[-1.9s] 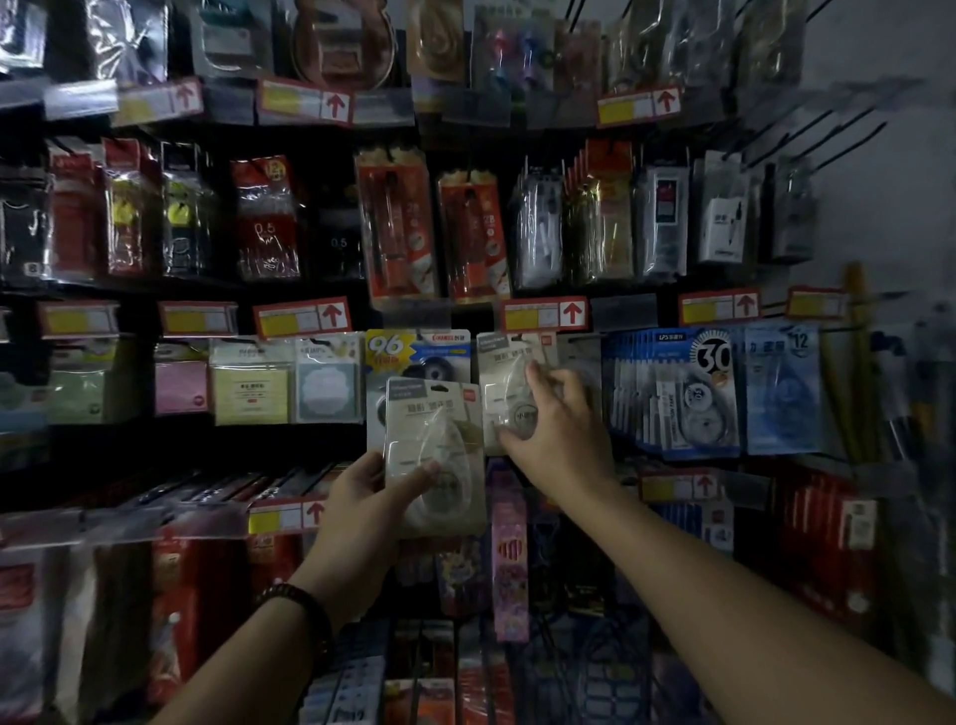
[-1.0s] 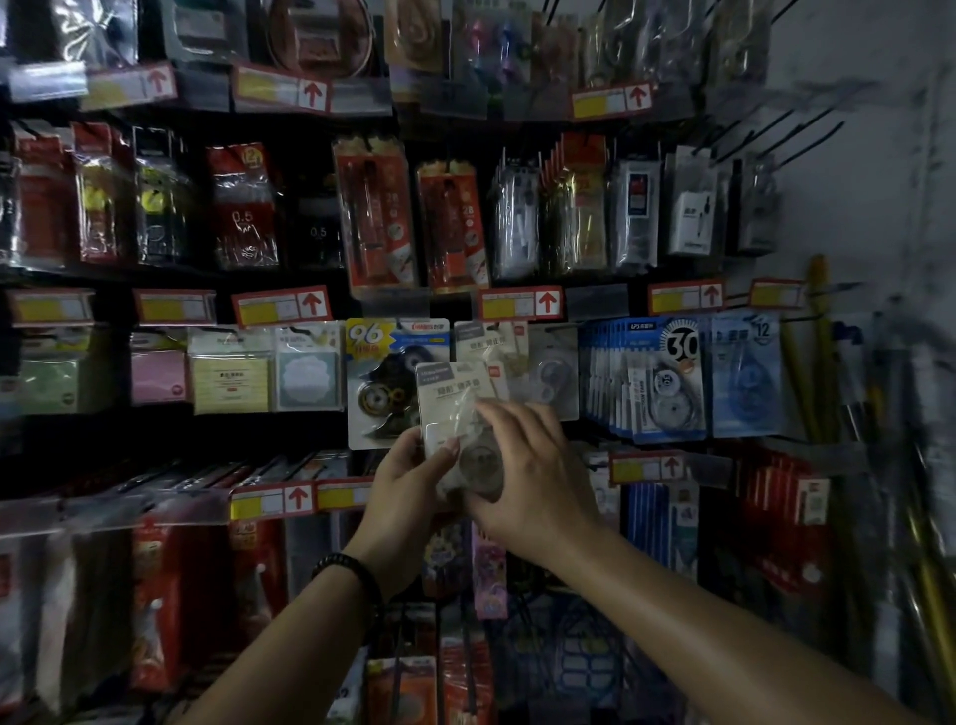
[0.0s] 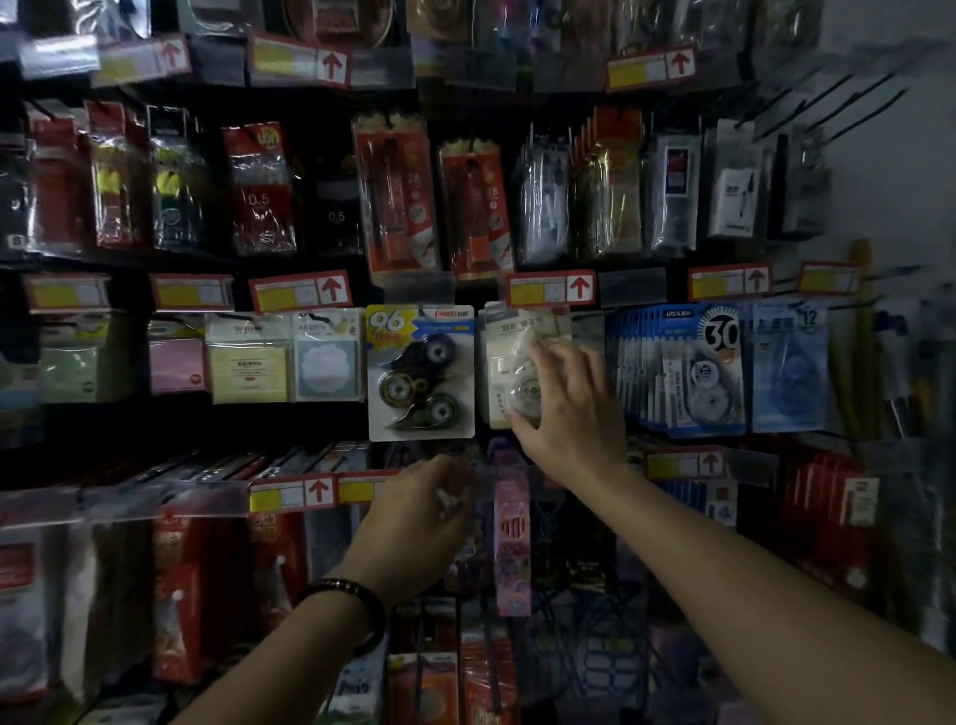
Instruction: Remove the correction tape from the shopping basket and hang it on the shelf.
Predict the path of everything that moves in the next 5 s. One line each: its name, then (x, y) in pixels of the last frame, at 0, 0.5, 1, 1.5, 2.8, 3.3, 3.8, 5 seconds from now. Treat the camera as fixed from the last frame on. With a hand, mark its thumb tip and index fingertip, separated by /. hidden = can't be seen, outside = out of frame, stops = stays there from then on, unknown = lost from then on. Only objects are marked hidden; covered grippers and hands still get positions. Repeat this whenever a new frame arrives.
left hand: (468, 496)/(473, 480) (475, 544)/(475, 528) outside outside outside outside outside outside
right hand: (509, 408)/(540, 338) (507, 417)/(529, 341) (519, 542)/(528, 517) outside outside outside outside outside

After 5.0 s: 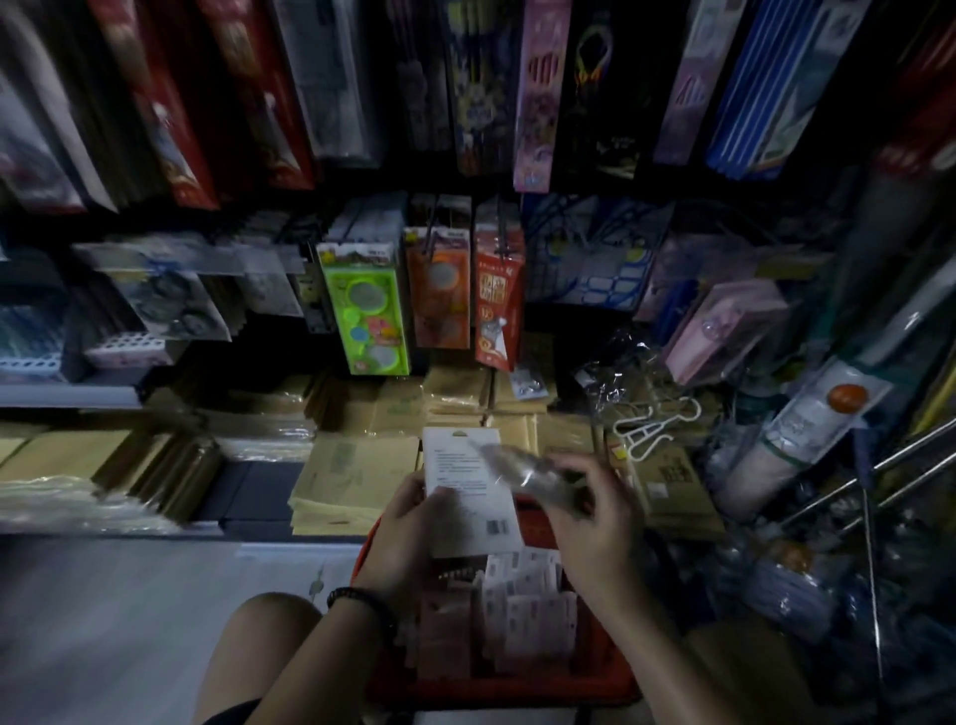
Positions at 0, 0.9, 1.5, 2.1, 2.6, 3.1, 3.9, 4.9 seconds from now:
white correction tape pack: (469, 490) (468, 365) (431, 251) outside outside outside outside outside
white correction tape pack: (530, 475) (493, 360) (540, 237) outside outside outside outside hidden
left hand: (447, 490)/(455, 481) (468, 382)/(471, 350) (447, 279)/(412, 250) outside outside outside outside outside
right hand: (537, 490)/(549, 466) (475, 431)/(517, 323) (518, 319)/(571, 193) outside outside outside outside outside

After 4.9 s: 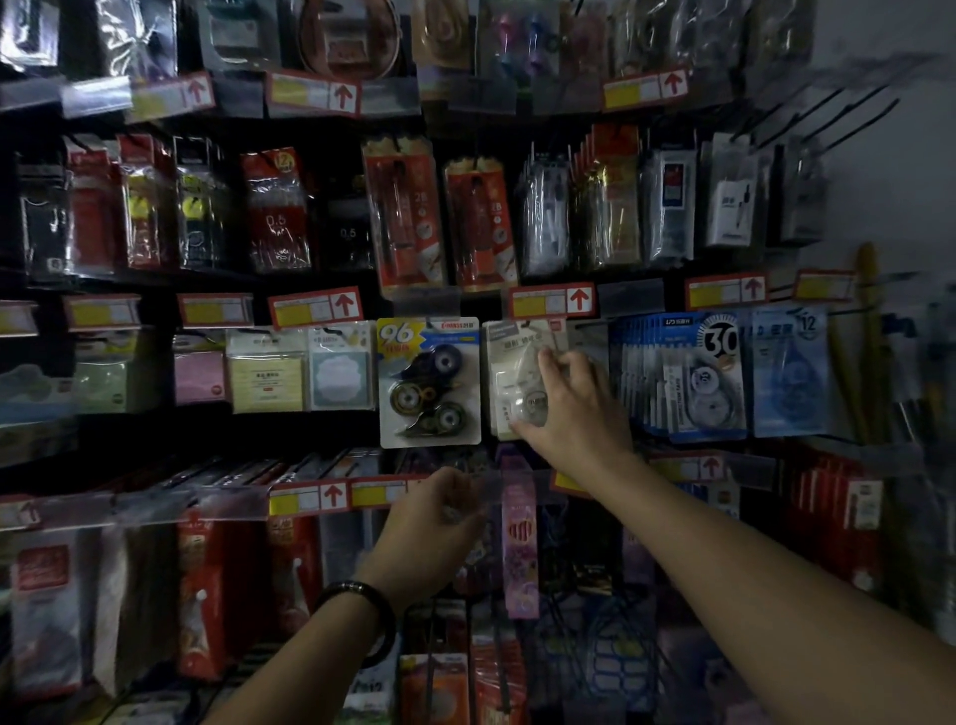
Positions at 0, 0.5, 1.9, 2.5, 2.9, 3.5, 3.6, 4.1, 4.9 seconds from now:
left hand: (478, 505)/(477, 499) (477, 541)/(473, 529) outside outside outside outside outside outside outside
right hand: (508, 423)/(547, 346) (500, 429)/(545, 352) outside outside outside outside outside outside outside

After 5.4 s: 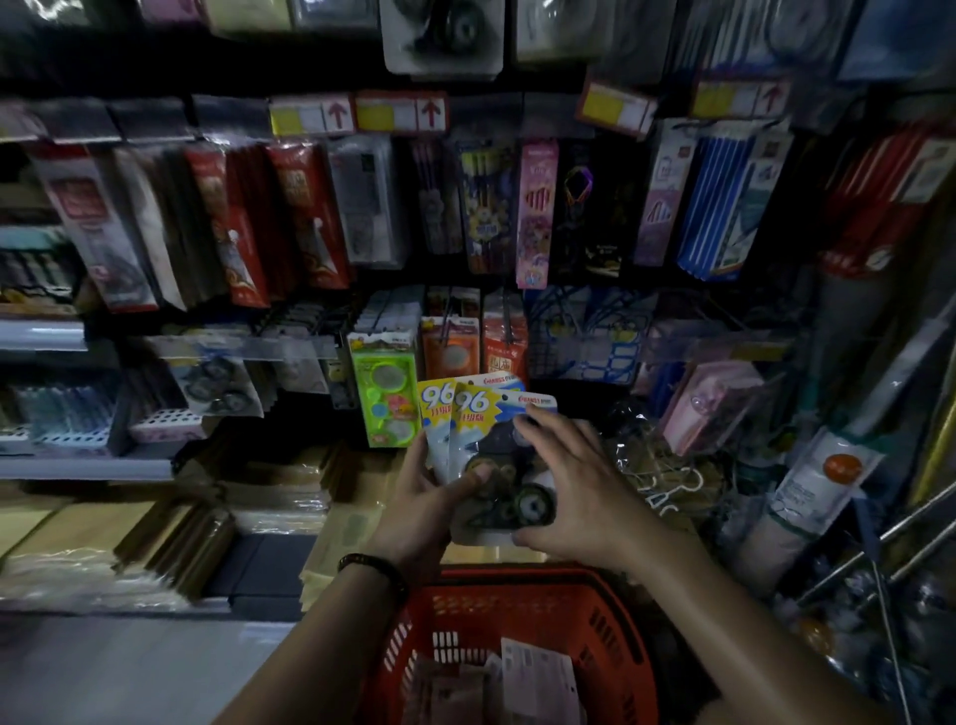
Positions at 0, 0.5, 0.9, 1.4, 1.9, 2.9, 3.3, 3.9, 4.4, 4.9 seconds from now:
yellow and blue 96 correction tape pack: (503, 465) (487, 289) (455, 86) outside outside outside hidden hidden hidden hidden
yellow and blue 96 correction tape pack: (439, 433) (383, 292) (303, 135) outside (316, 4) (394, 17) outside outside outside (435, 11)
left hand: (490, 475)/(470, 425) (404, 308)/(405, 286) (280, 139)/(276, 121) (256, 11)/outside (291, 9)/outside (376, 30)/(377, 19) (393, 22)/outside (383, 62)/(380, 39) (403, 150)/(403, 150) (443, 436)/(446, 441)
right hand: (509, 535)/(519, 412) (494, 369)/(503, 232) (465, 185)/(466, 42) (451, 61)/outside (442, 37)/outside (419, 109)/outside (448, 63)/outside (453, 49)/outside (445, 57)/outside (495, 341)/(501, 335)

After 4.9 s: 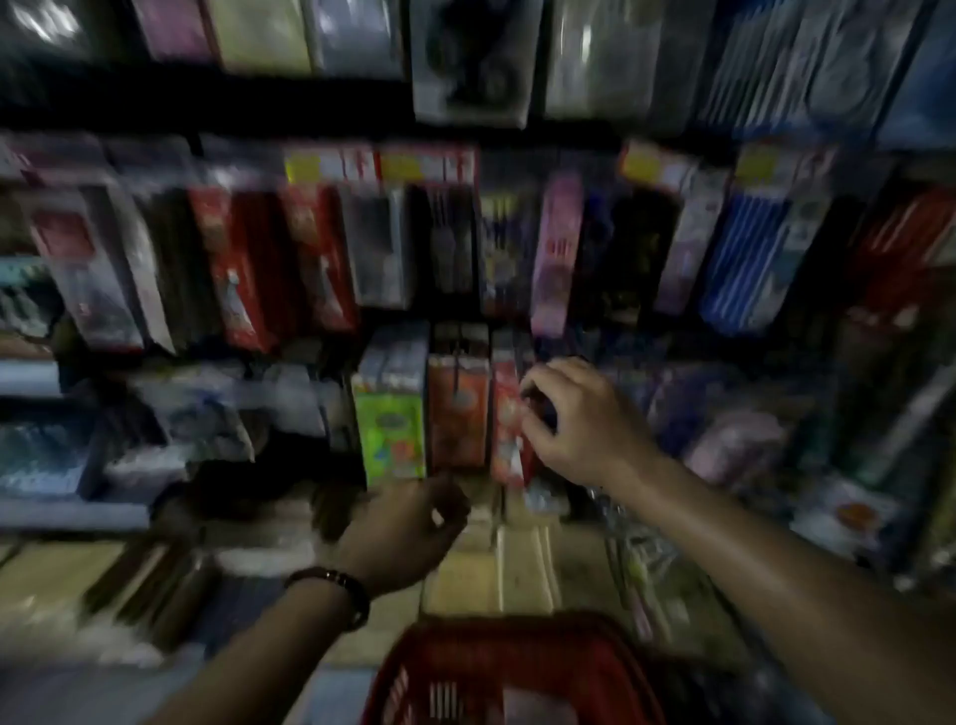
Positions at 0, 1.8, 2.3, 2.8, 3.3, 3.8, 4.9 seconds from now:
yellow and blue 96 correction tape pack: hidden hidden hidden (558, 701) (562, 666) (505, 607) (543, 223)
yellow and blue 96 correction tape pack: hidden outside outside outside (527, 683) (480, 605) (363, 231)

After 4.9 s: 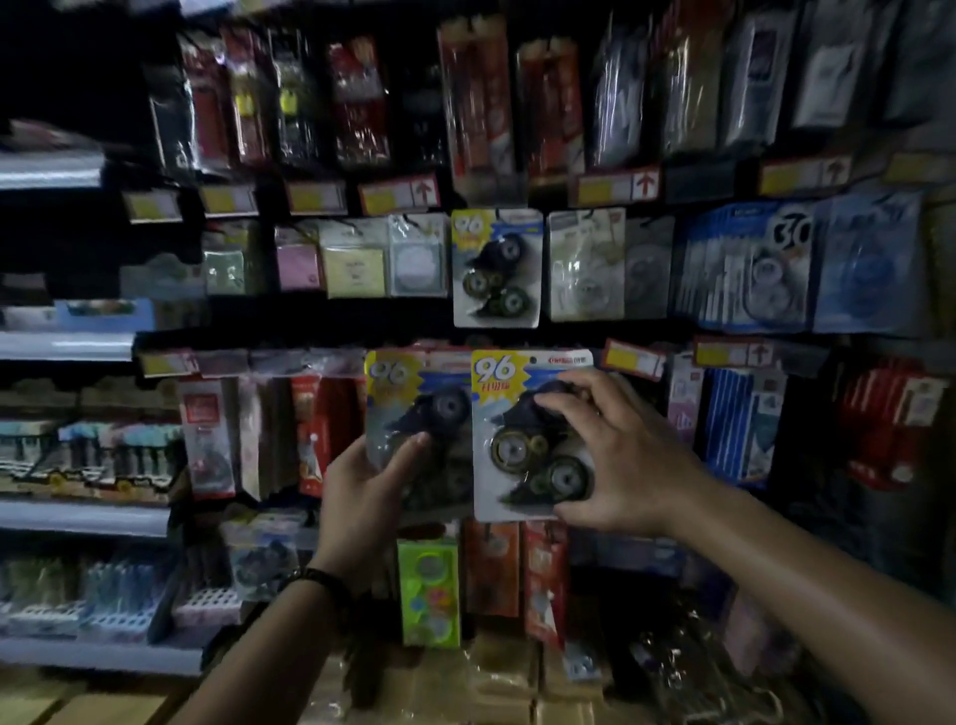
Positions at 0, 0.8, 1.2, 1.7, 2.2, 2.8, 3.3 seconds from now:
yellow and blue 96 correction tape pack: (533, 433) (495, 262) (495, 262) (495, 261) (492, 227) hidden hidden
yellow and blue 96 correction tape pack: (418, 435) (407, 303) (411, 307) (427, 310) (458, 311) (492, 277) (495, 262)
left hand: (423, 440)/(424, 433) (389, 304)/(376, 298) (392, 306)/(379, 302) (408, 310)/(400, 307) (438, 313)/(436, 303) (443, 334)/(425, 301) (452, 357)/(457, 339)
right hand: (551, 509)/(542, 395) (505, 323)/(502, 239) (505, 321)/(501, 237) (501, 319)/(496, 239) (487, 347)/(496, 266) (503, 331)/(507, 243) (507, 318)/(505, 232)

